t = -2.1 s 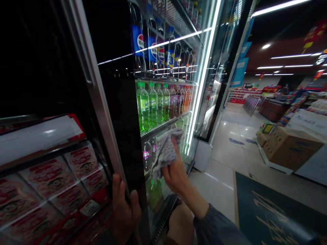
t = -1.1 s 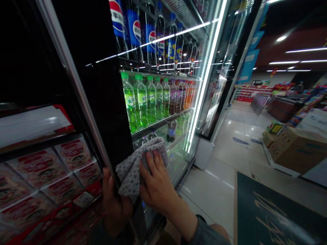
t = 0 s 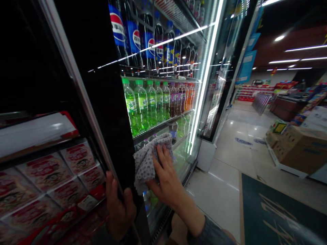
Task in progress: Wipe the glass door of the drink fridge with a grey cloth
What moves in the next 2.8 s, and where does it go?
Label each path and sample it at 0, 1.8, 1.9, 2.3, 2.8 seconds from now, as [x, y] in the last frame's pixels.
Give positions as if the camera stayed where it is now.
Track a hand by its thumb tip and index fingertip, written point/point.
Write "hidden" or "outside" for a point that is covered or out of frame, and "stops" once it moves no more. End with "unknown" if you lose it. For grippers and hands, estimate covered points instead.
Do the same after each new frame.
grey patterned cloth: [152, 160] [108, 168] [122, 158] [180, 128] [149, 125]
right hand: [145, 178]/[149, 152] [112, 196]/[98, 169] [123, 180]/[111, 154] [175, 130]/[182, 117] [145, 141]/[150, 112]

